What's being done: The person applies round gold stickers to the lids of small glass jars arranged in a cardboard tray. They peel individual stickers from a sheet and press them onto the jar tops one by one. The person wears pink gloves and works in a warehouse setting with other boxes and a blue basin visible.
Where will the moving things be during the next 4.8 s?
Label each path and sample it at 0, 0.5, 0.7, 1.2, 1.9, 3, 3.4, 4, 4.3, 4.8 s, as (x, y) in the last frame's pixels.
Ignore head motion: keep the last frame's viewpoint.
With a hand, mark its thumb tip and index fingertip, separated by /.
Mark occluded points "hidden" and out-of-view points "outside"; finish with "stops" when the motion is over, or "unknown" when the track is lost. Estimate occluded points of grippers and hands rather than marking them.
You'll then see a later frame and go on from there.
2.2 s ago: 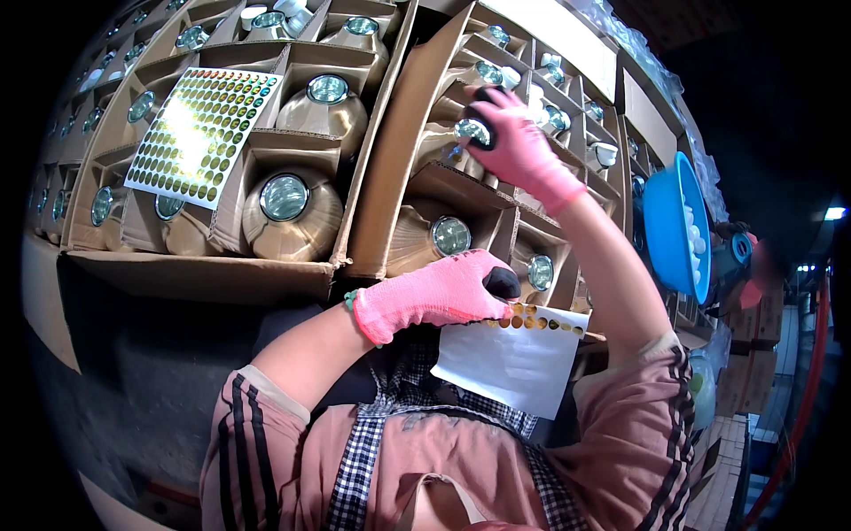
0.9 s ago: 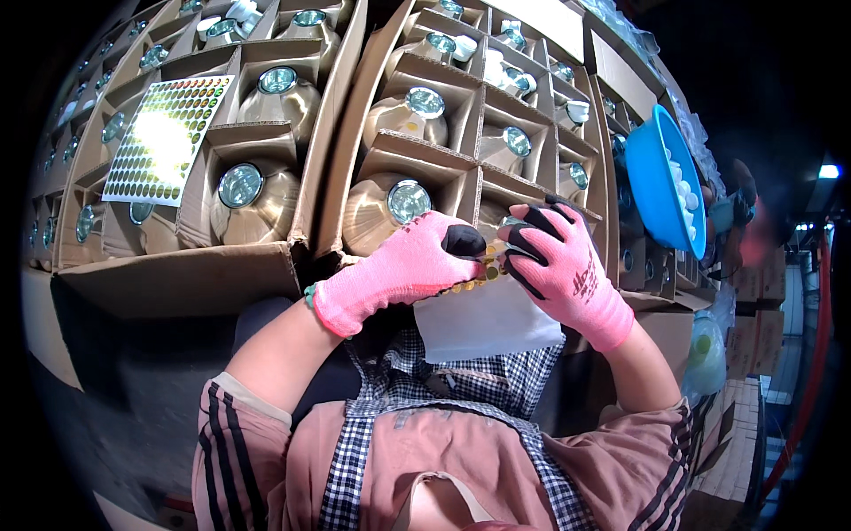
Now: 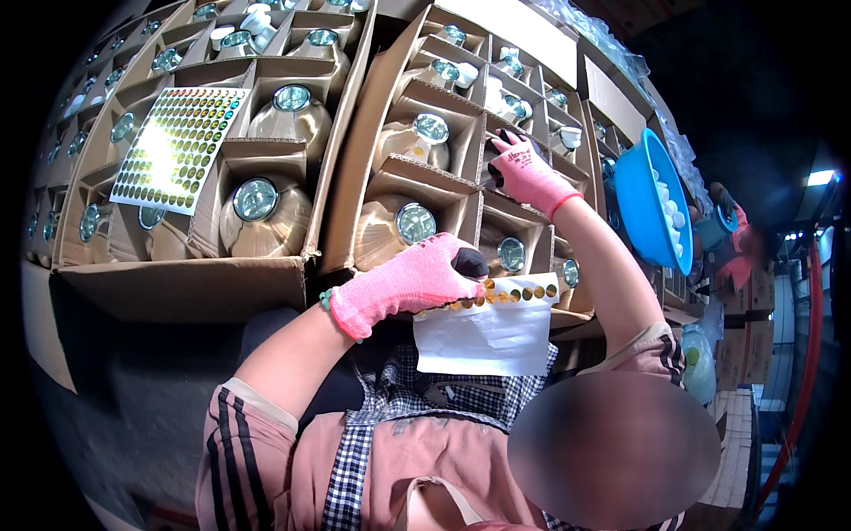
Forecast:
white backing sheet with a few gold stickers: (485, 328) (489, 321) (500, 301) (484, 311) (485, 323) (492, 315) (487, 317) (496, 307) (501, 303) (499, 298)
left hand: (481, 298)/(473, 279) (480, 288)/(474, 274) (482, 292)/(474, 277) (479, 292)/(472, 281) (479, 293)/(476, 278) (476, 288)/(472, 274) (476, 285)/(473, 271) (477, 277)/(476, 263) (486, 276)/(485, 256) (481, 265)/(478, 252)
right hand: (503, 183)/(499, 170) (523, 248)/(532, 230) (537, 276)/(544, 265) (512, 287)/(518, 270) (521, 294)/(519, 279) (560, 202)/(555, 192) (516, 270)/(524, 252) (524, 275)/(533, 267) (527, 283)/(541, 272) (536, 286)/(551, 273)

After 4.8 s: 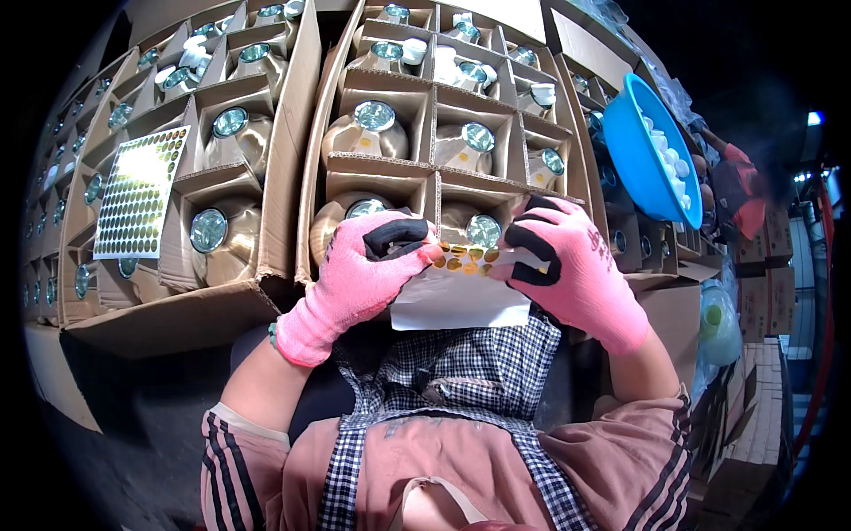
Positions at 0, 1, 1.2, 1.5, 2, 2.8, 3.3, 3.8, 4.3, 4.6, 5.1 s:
white backing sheet with a few gold stickers: (460, 291) (467, 291) (465, 296) (466, 288) (472, 293) (474, 281) stops
left hand: (434, 256)/(432, 242) (435, 249)/(435, 243) (421, 246)/(421, 242) (404, 262)/(403, 258) (413, 268)/(411, 265) (426, 251)/(425, 239) (432, 254)/(428, 241) (430, 248)/(428, 236) (431, 247)/(428, 239) (431, 252)/(431, 247) (440, 245)/(432, 232)
right hand: (502, 270)/(518, 253) (503, 268)/(505, 253) (504, 273)/(503, 261) (542, 101)/(544, 97) (520, 107)/(511, 99) (483, 238)/(489, 207) (472, 241)/(478, 226) (484, 239)/(480, 220) (463, 85)/(464, 75) (464, 90)/(460, 82) (467, 79)/(460, 69)

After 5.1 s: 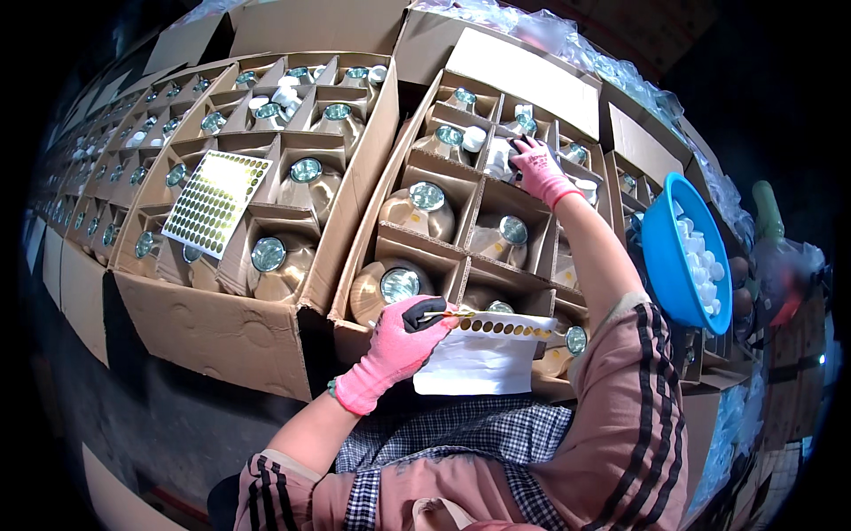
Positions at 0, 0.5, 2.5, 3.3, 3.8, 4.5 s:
white backing sheet with a few gold stickers: (480, 353) (473, 355) (481, 345) (476, 349) (466, 345) (405, 303)
left hand: (456, 321)/(453, 309) (445, 317)/(445, 306) (451, 315)/(451, 308) (437, 311)/(439, 299) (426, 300)/(429, 297) (347, 255)/(345, 250)
right hand: (520, 173)/(514, 162) (481, 328)/(488, 294) (447, 127)/(452, 115) (478, 313)/(480, 304) (471, 314)/(470, 296) (606, 161)/(608, 160)

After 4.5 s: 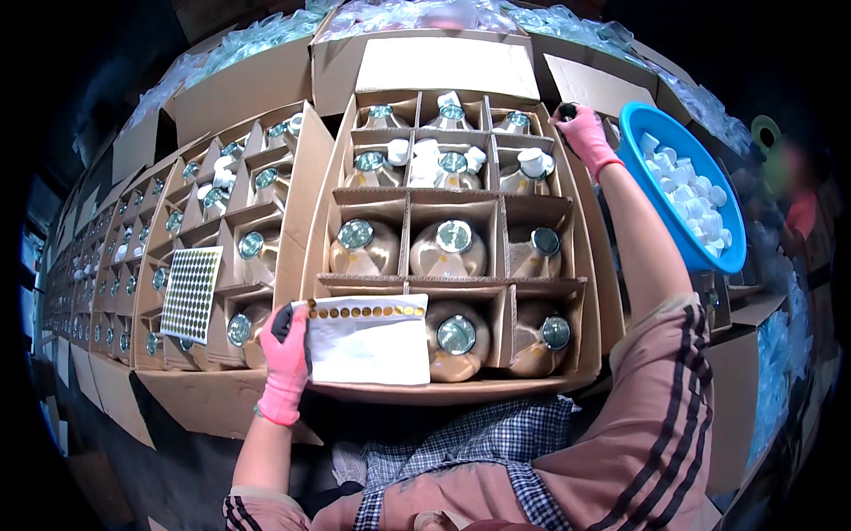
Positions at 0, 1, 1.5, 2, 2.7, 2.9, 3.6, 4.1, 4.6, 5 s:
left hand: (301, 313)/(300, 307) (307, 322)/(306, 312) (314, 317)/(312, 308) (313, 309)/(321, 302) (311, 318)/(310, 310) (310, 323)/(311, 311) (305, 324)/(314, 318) (315, 321)/(314, 312) (317, 309)/(318, 307) (323, 313)/(324, 303)
right hand: (549, 120)/(553, 117) (526, 118)/(518, 113) (355, 270)/(357, 254) (327, 305)/(326, 296) (421, 122)/(426, 115) (464, 114)/(469, 104) (459, 126)/(448, 121) (432, 99)/(436, 88) (347, 305)/(358, 289) (344, 312)/(354, 297)

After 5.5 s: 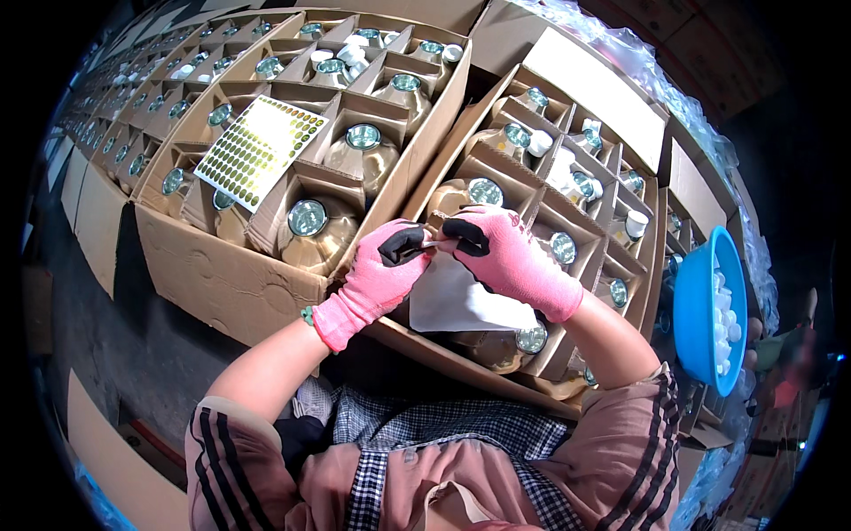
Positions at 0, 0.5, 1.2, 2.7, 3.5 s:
left hand: (428, 252)/(432, 240) (426, 252)/(430, 244) (430, 254)/(433, 244) (417, 271)/(418, 257) (438, 254)/(436, 241)
right hand: (444, 254)/(450, 240) (441, 257)/(459, 248) (460, 259)/(467, 243) (524, 106)/(519, 91) (499, 280)/(505, 229)

